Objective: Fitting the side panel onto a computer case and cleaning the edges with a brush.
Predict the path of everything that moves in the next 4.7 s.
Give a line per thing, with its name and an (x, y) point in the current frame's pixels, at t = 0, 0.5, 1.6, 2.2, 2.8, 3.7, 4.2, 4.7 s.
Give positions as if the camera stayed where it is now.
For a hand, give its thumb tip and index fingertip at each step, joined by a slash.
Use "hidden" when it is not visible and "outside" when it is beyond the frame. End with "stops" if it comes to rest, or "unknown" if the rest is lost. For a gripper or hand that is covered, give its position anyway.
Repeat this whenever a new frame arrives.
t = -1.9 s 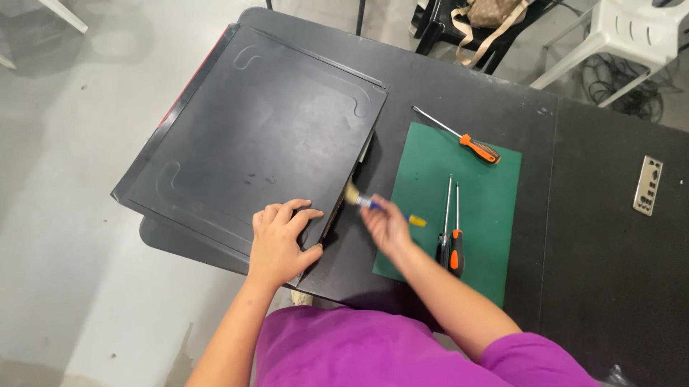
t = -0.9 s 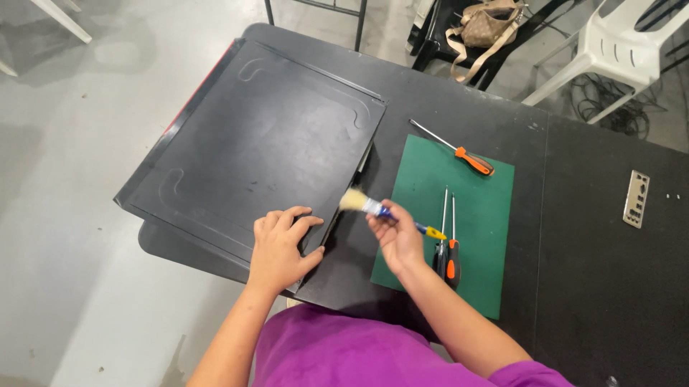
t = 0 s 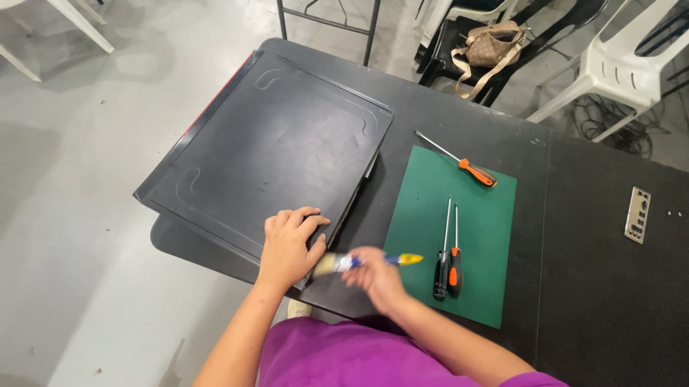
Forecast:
paintbrush with blue and yellow handle: (360, 262) (358, 263) (359, 283) (371, 240) (373, 240) (378, 220) (384, 213) (364, 257)
right hand: (362, 255)/(350, 253) (358, 257)/(348, 258) (369, 279)/(366, 276) (368, 246)/(368, 236) (367, 246)/(371, 237) (371, 225)/(377, 224) (376, 218)/(382, 216) (357, 263)/(364, 258)

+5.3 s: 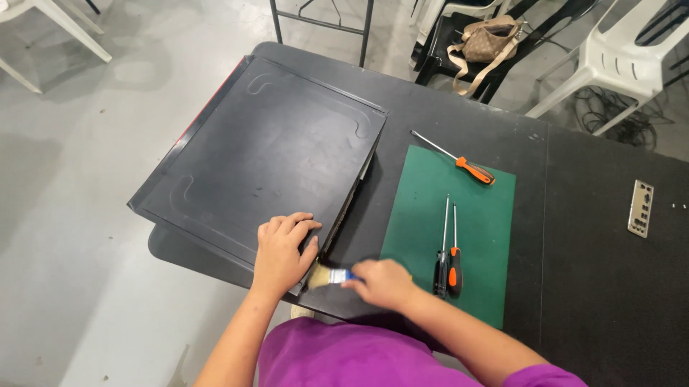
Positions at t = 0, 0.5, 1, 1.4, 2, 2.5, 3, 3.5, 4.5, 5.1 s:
paintbrush with blue and yellow handle: (353, 276) (371, 227) (390, 188) (369, 238) (353, 259) (364, 230) (361, 230) (367, 220) (360, 225) (358, 237)
black computer case: (266, 167) (266, 166) (268, 163) (270, 156) (275, 161) (264, 160) (258, 156) (259, 155) (263, 148) (266, 150)
left hand: (315, 239)/(317, 228) (315, 239)/(317, 228) (327, 241)/(326, 221) (338, 224)/(330, 211) (338, 221)/(330, 202) (344, 233)/(334, 201) (341, 214)/(339, 189) stops
right hand: (344, 284)/(357, 279) (361, 232)/(376, 241) (382, 191)/(392, 190) (362, 241)/(376, 241) (346, 264)/(343, 252) (351, 223)/(350, 216) (352, 214)/(349, 214) (357, 211)/(357, 210) (352, 220)/(350, 220) (349, 233)/(348, 234)

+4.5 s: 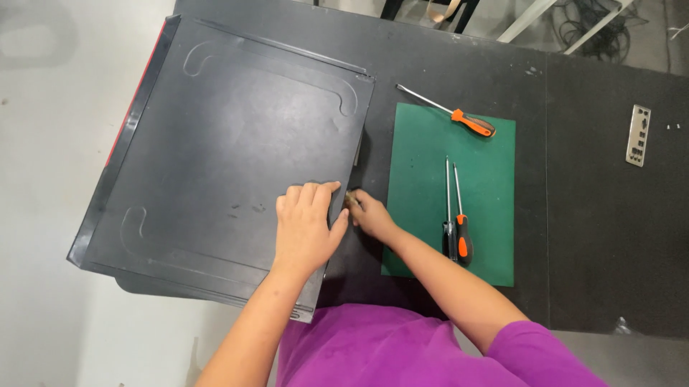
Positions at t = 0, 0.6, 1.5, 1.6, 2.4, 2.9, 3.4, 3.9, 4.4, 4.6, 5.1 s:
paintbrush with blue and yellow handle: (358, 209) (358, 222) (356, 224) (358, 204) (356, 216) (355, 216) (352, 232) (350, 238) (355, 234) (346, 248) (351, 242)
left hand: (343, 212)/(336, 187) (345, 213)/(337, 189) (328, 189)/(316, 169) (277, 146)/(257, 127) (207, 114)/(163, 102) stops
right hand: (349, 205)/(345, 204) (348, 219)/(346, 220) (346, 219)/(341, 216) (350, 200)/(347, 198) (351, 216)/(342, 211) (350, 214)/(342, 213) (344, 230)/(340, 232) (342, 237)/(339, 238) (344, 228)/(348, 234) (340, 249)/(335, 250) (338, 238)/(344, 246)

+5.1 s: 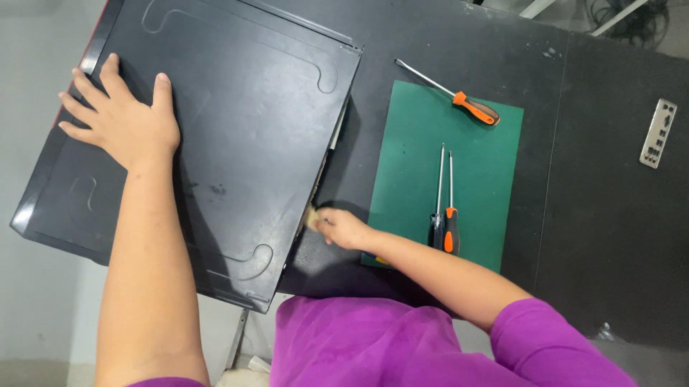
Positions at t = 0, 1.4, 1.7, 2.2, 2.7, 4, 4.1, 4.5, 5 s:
paintbrush with blue and yellow handle: (329, 228) (347, 165) (321, 242) (333, 209) (344, 191) (322, 236) (323, 234) (338, 206) (343, 198)
right hand: (317, 223)/(322, 231) (337, 158)/(338, 162) (309, 244)/(316, 246) (329, 214)/(314, 212) (333, 186)/(329, 187) (309, 238)/(309, 240) (314, 236)/(311, 233) (324, 197)/(321, 205) (329, 184)/(333, 194)

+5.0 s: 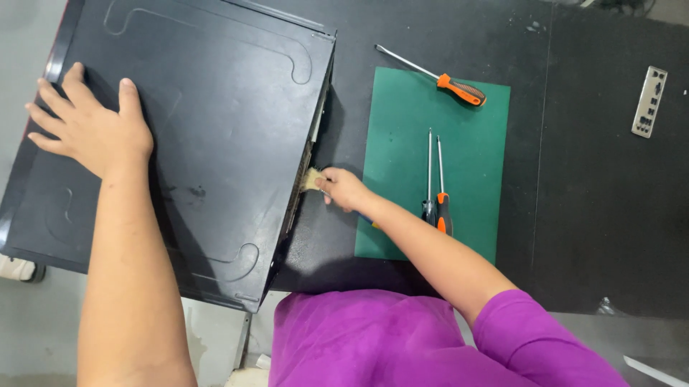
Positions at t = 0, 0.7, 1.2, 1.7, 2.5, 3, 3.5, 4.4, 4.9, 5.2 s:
paintbrush with blue and yellow handle: (332, 192) (311, 242) (314, 227) (319, 217) (324, 197) (315, 212) (305, 223) (312, 230) (320, 202) (307, 231)
black computer case: (172, 138) (172, 138) (174, 137) (177, 136) (174, 135) (175, 131) (166, 121) (179, 127) (176, 140) (172, 138)
left hand: (125, 85)/(77, 71) (124, 85)/(75, 72) (126, 84)/(77, 70) (170, 106)/(167, 134) (184, 111)/(181, 144) (188, 113)/(180, 147) (251, 264)/(239, 283) (169, 139)/(108, 121) (169, 141)/(119, 121) (169, 142)/(116, 121)
right hand: (316, 179)/(322, 189) (300, 243)/(310, 247) (303, 226)/(301, 230) (311, 214)/(313, 220) (309, 193)/(310, 200) (305, 218)/(303, 217) (297, 222)/(303, 229) (304, 229)/(308, 233) (318, 200)/(309, 200) (297, 230)/(299, 233)

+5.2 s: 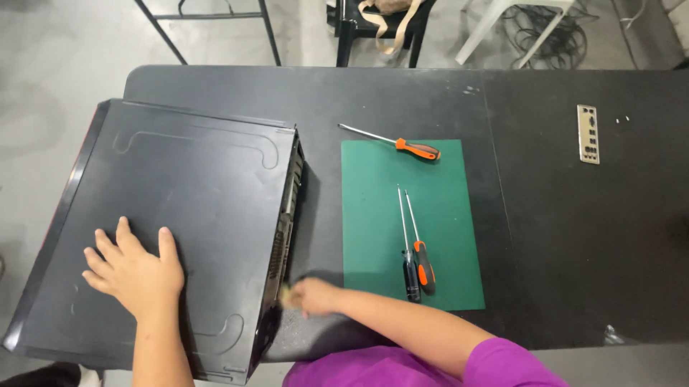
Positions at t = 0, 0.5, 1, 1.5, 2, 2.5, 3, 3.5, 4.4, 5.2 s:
paintbrush with blue and yellow handle: (300, 298) (312, 257) (325, 237) (319, 251) (305, 279) (303, 302) (299, 300) (300, 282) (314, 236) (320, 260)
right hand: (291, 298)/(293, 300) (295, 251)/(299, 260) (306, 232)/(307, 236) (312, 257)/(312, 260) (304, 281)/(292, 282) (290, 300)/(294, 304) (297, 299)/(291, 300) (298, 285)/(292, 287) (294, 223)/(300, 232) (301, 256)/(300, 259)

